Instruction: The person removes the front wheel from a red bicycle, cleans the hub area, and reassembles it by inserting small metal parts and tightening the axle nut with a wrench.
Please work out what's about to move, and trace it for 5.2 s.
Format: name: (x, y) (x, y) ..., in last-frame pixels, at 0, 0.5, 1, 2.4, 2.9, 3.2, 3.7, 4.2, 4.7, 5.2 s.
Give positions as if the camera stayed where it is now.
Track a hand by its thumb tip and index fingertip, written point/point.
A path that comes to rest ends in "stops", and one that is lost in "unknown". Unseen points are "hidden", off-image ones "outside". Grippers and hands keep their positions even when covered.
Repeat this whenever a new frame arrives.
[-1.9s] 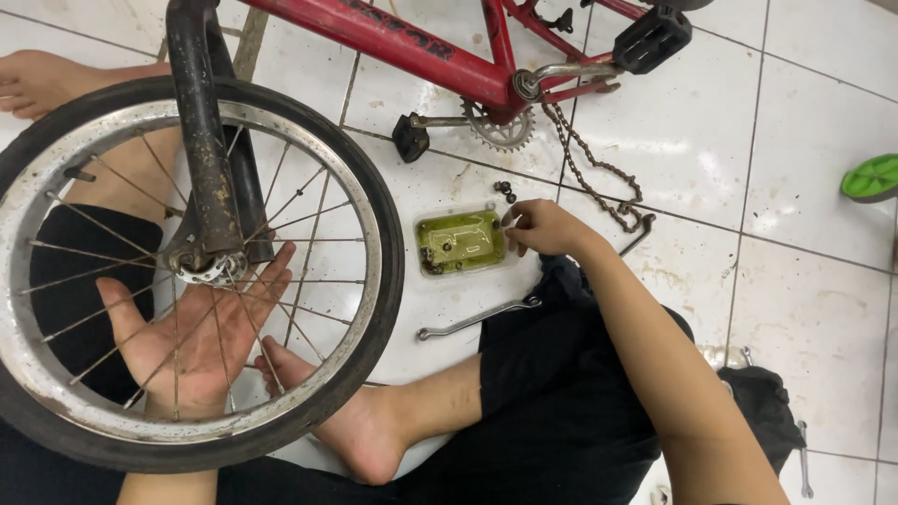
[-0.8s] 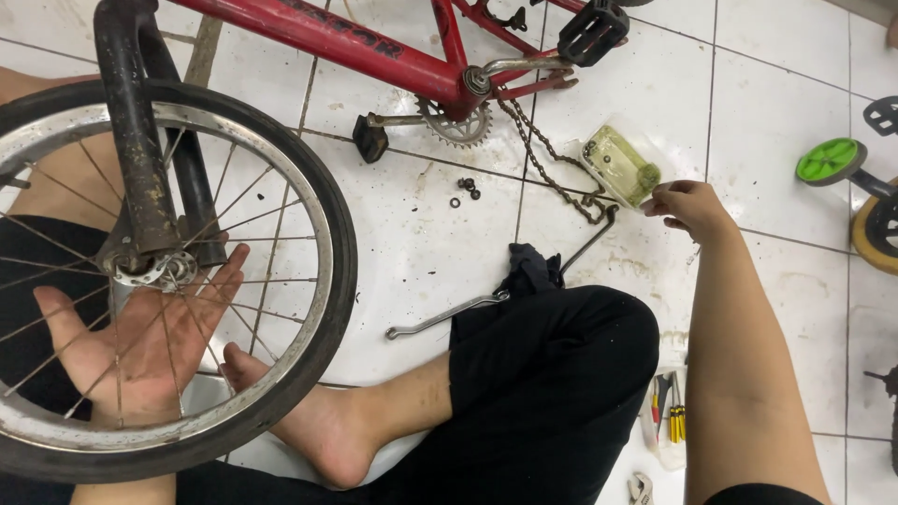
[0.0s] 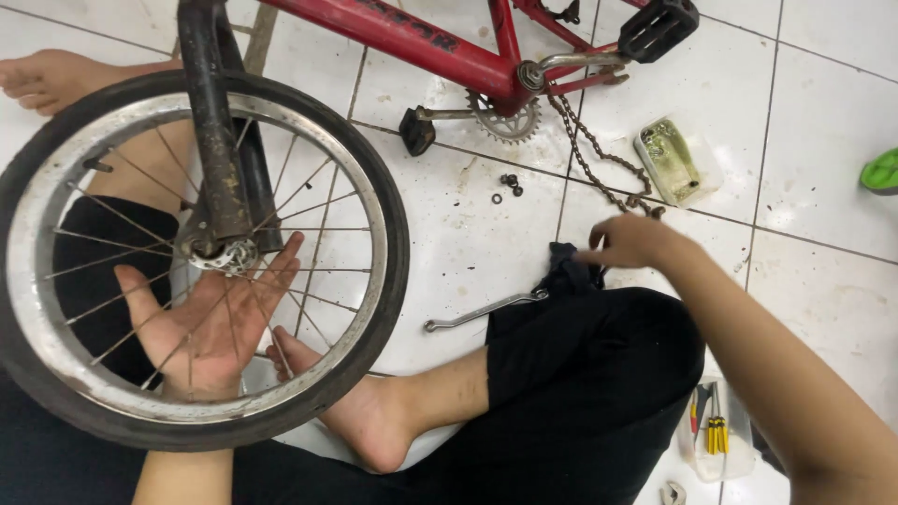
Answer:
dark cloth rag: (571, 269) (578, 266) (189, 235) (467, 326) stops
small metal axle nut: hidden hidden hidden (525, 189) (394, 206) (151, 233) (136, 245) (125, 252) (127, 252) (140, 247)
left hand: (117, 266)/(241, 216) (101, 272)/(231, 221) (110, 263)/(181, 236) (100, 261)/(219, 221) (100, 263)/(216, 215) (116, 259)/(186, 217) (134, 258)/(191, 220) (126, 261)/(173, 231) (125, 258)/(192, 225) (129, 260)/(188, 227)
right hand: (571, 256)/(593, 246) (588, 259)/(573, 230) (205, 250)/(218, 153) (511, 198)/(522, 178) (395, 207)/(391, 201) (165, 241)/(142, 221) (149, 242)/(142, 230) (140, 260)/(128, 238) (137, 260)/(126, 229) (136, 253)/(168, 235)

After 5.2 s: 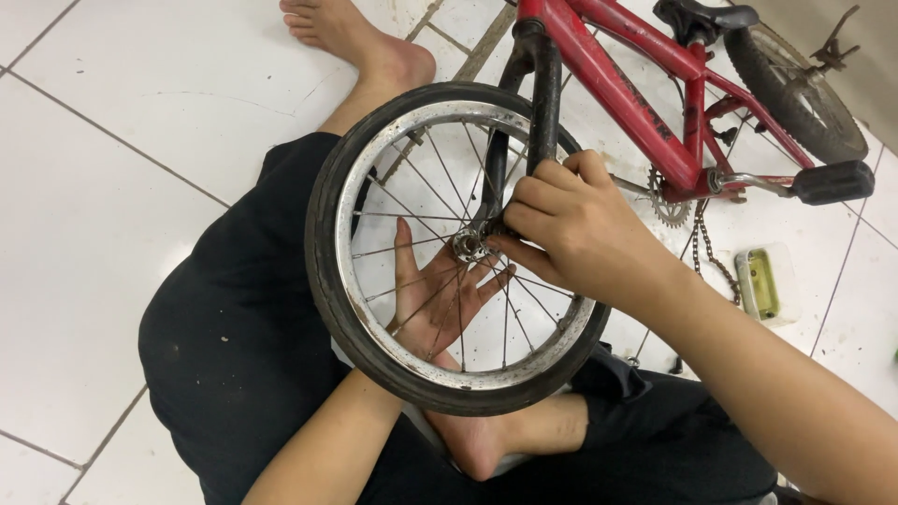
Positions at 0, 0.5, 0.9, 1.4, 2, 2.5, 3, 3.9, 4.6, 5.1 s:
right hand: (488, 233)/(526, 230) (498, 241)/(513, 229) (487, 247)/(514, 222) (485, 249)/(515, 224) (502, 240)/(506, 224) (500, 237)/(507, 225) (500, 244)/(508, 221) (498, 245)/(511, 223) (495, 234)/(518, 224) (503, 236)/(511, 224)

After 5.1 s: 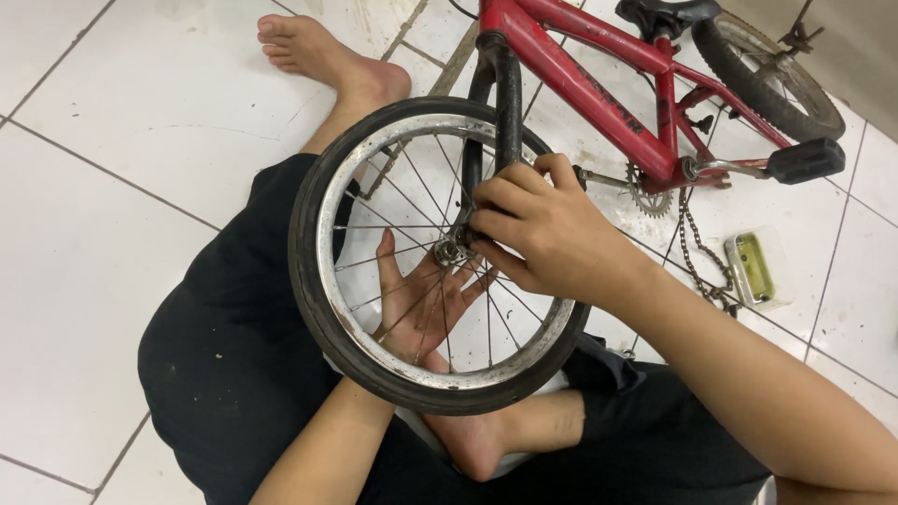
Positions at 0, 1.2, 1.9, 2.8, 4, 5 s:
left hand: (389, 232)/(460, 223) (387, 228)/(448, 239) (387, 224)/(447, 237) (388, 224)/(447, 238) (390, 234)/(454, 229) (392, 235)/(466, 223)
right hand: (470, 238)/(476, 226) (465, 243)/(480, 222) (460, 230)/(494, 233) (470, 240)/(486, 230) (471, 236)/(483, 231) (480, 229)/(500, 243)

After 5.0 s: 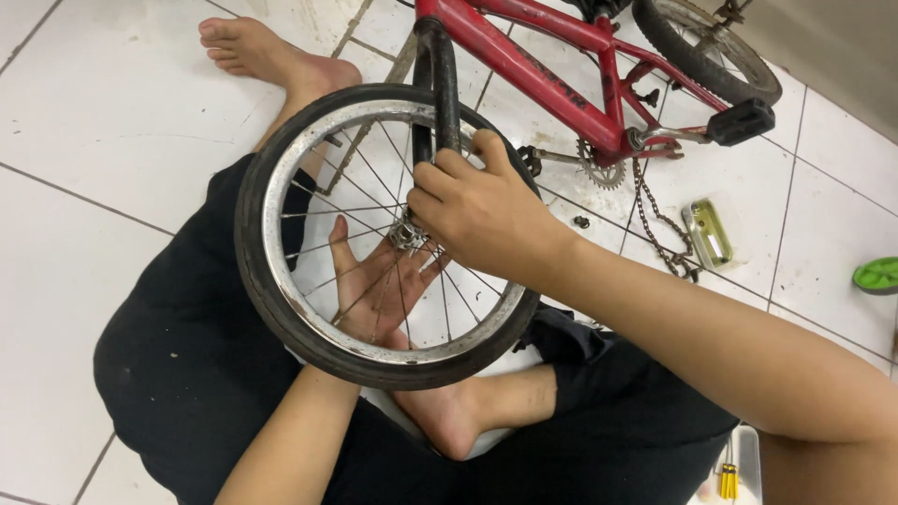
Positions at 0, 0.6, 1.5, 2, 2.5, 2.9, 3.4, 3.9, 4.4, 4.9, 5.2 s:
silver offset ring wrench: hidden (591, 323) (574, 326) (584, 318) (586, 390) (614, 329) (604, 177) (433, 187) (436, 183) (441, 182) (443, 179)
left hand: (343, 219)/(416, 202) (348, 214)/(418, 205) (348, 213)/(425, 202) (341, 214)/(415, 201) (335, 215)/(409, 208) (336, 214)/(412, 204) (333, 208)/(401, 211) (333, 208)/(397, 214) (369, 218)/(398, 219) (405, 239)/(413, 226) (405, 237)/(411, 221)
right hand: (419, 200)/(440, 213) (690, 285)/(691, 288) (607, 332)/(597, 317) (632, 320)/(618, 325) (626, 390)/(607, 400) (673, 341)/(636, 332) (539, 230)/(537, 209) (422, 214)/(420, 188) (423, 208)/(427, 191) stops

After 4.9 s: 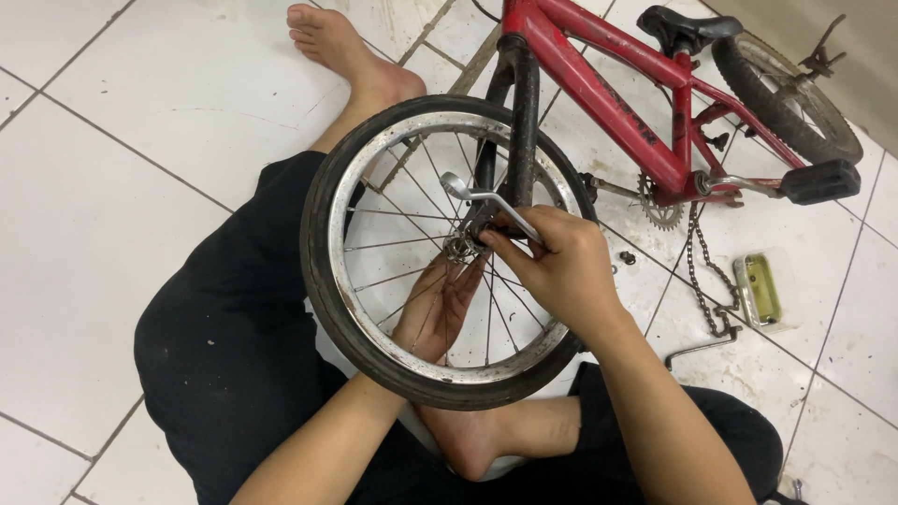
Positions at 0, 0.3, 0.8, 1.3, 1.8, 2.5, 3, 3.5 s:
silver offset ring wrench: (511, 212) (513, 209) (513, 211) (515, 212) (511, 211) (555, 282) (531, 280) (502, 311)
right hand: (490, 235)/(497, 222) (492, 237)/(499, 224) (488, 236)/(494, 224) (489, 238)/(495, 224) (490, 237)/(496, 223) (577, 339)/(596, 267) (580, 358)/(539, 291) (475, 417)/(469, 297)

